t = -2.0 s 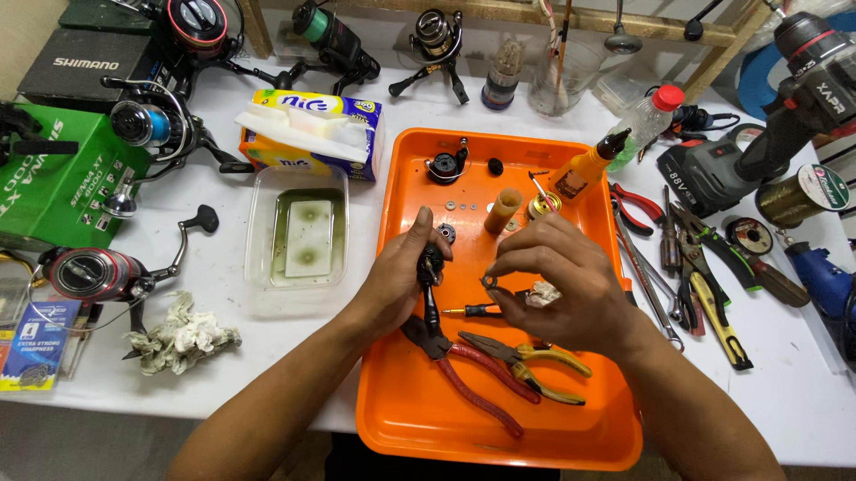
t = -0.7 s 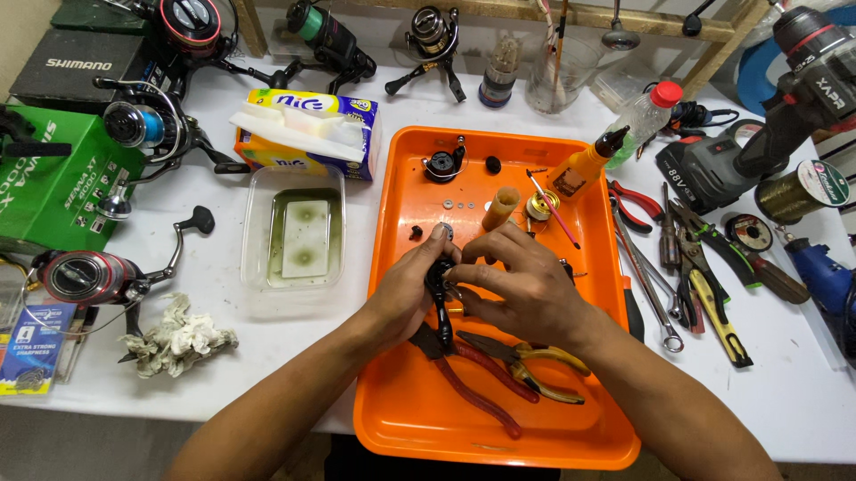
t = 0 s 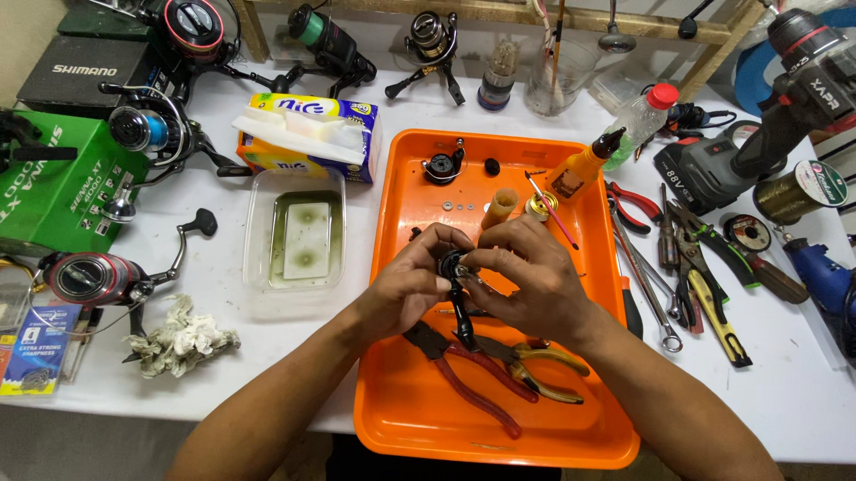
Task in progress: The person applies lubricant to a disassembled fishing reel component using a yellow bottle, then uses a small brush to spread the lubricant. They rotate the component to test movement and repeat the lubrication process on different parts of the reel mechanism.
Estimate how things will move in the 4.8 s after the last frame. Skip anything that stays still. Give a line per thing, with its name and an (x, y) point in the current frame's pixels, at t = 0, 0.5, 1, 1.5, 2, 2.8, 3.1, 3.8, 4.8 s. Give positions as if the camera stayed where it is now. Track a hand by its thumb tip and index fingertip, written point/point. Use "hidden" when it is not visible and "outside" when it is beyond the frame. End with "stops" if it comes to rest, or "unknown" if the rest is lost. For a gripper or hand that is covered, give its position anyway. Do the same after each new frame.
black fishing reel body with shaft: (452, 269) (452, 269) (450, 262) (450, 263) (449, 266) (438, 251) (433, 253) (446, 251) (452, 251)
left hand: (447, 287)/(468, 243) (451, 280)/(471, 241) (449, 275)/(464, 232) (454, 280)/(465, 234) (454, 283)/(468, 233) (444, 276)/(448, 224) (444, 278)/(453, 228) (458, 271)/(455, 232) (466, 271)/(469, 239)
right hand: (466, 269)/(460, 261) (465, 272)/(459, 258) (474, 260)/(481, 249) (468, 262)/(477, 257) (467, 271)/(473, 258) (494, 248)/(493, 227) (551, 296)/(546, 272) (535, 277)/(537, 289) (570, 179)/(607, 161)

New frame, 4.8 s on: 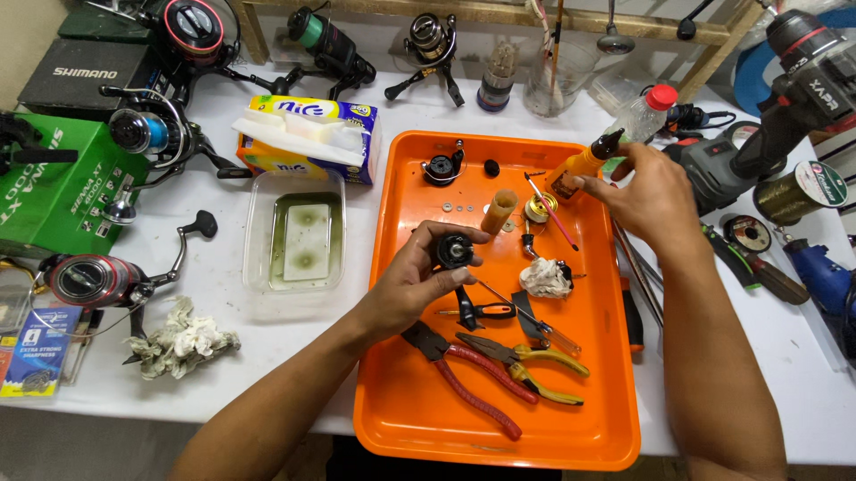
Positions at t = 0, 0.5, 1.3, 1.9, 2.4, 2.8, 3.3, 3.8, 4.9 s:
black fishing reel body with shaft: (452, 253) (462, 259) (465, 273) (466, 272) (466, 272) (465, 271) (461, 266) stops
yellow lubricant bottle with black nozzle: (582, 168) (603, 153) (533, 211) (528, 214) (529, 213) (533, 212) (530, 212) (529, 211) (556, 187)
left hand: (466, 272)/(470, 240) (474, 282)/(479, 241) (481, 301)/(482, 248) (481, 302)/(481, 249) (483, 302)/(483, 253) (481, 301)/(482, 250) (475, 291)/(471, 245) stops
right hand: (570, 180)/(607, 162) (581, 169)/(608, 156) (550, 207)/(526, 177) (546, 206)/(520, 182) (549, 205)/(531, 182) (555, 195)/(540, 176) (550, 197)/(534, 176) (547, 198)/(529, 175) (562, 195)/(552, 154)

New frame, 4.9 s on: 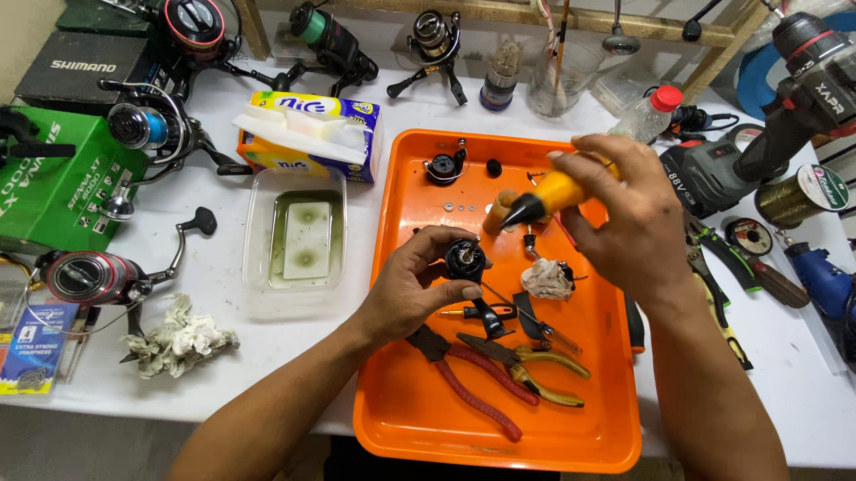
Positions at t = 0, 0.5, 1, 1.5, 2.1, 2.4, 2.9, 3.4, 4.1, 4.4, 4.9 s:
black fishing reel body with shaft: (463, 262) (465, 264) (468, 266) (469, 272) (475, 282) stops
yellow lubricant bottle with black nozzle: (562, 188) (590, 153) (586, 164) stops
left hand: (478, 293)/(472, 242) (482, 296)/(477, 241) (485, 298)/(482, 245) (488, 302)/(485, 254) (492, 309)/(494, 267) (494, 311)/(495, 267) stops
right hand: (566, 197)/(558, 156) (570, 169)/(591, 149) (564, 184)/(596, 158) (596, 189)/(643, 136) (489, 279)/(507, 272) (492, 289)/(499, 264) (480, 283)/(518, 279) (485, 281)/(519, 282) (480, 288)/(519, 280) (497, 278)/(510, 277) (492, 281)/(522, 285)

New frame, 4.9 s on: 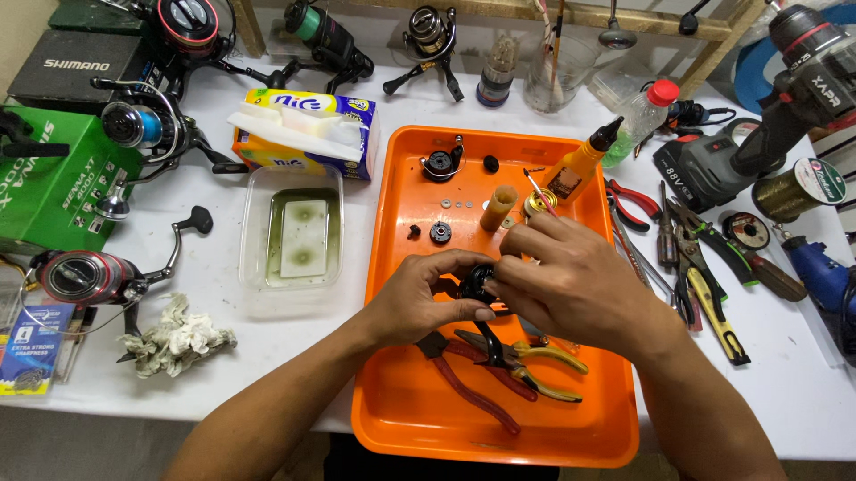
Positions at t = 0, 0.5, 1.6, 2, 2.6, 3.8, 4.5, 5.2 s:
right hand: (488, 278)/(518, 281) (484, 280)/(519, 283) (497, 284)/(499, 268) (485, 289)/(505, 270) (493, 275)/(515, 280) (498, 279)/(518, 284) (483, 299)/(518, 287) (485, 294)/(516, 295)

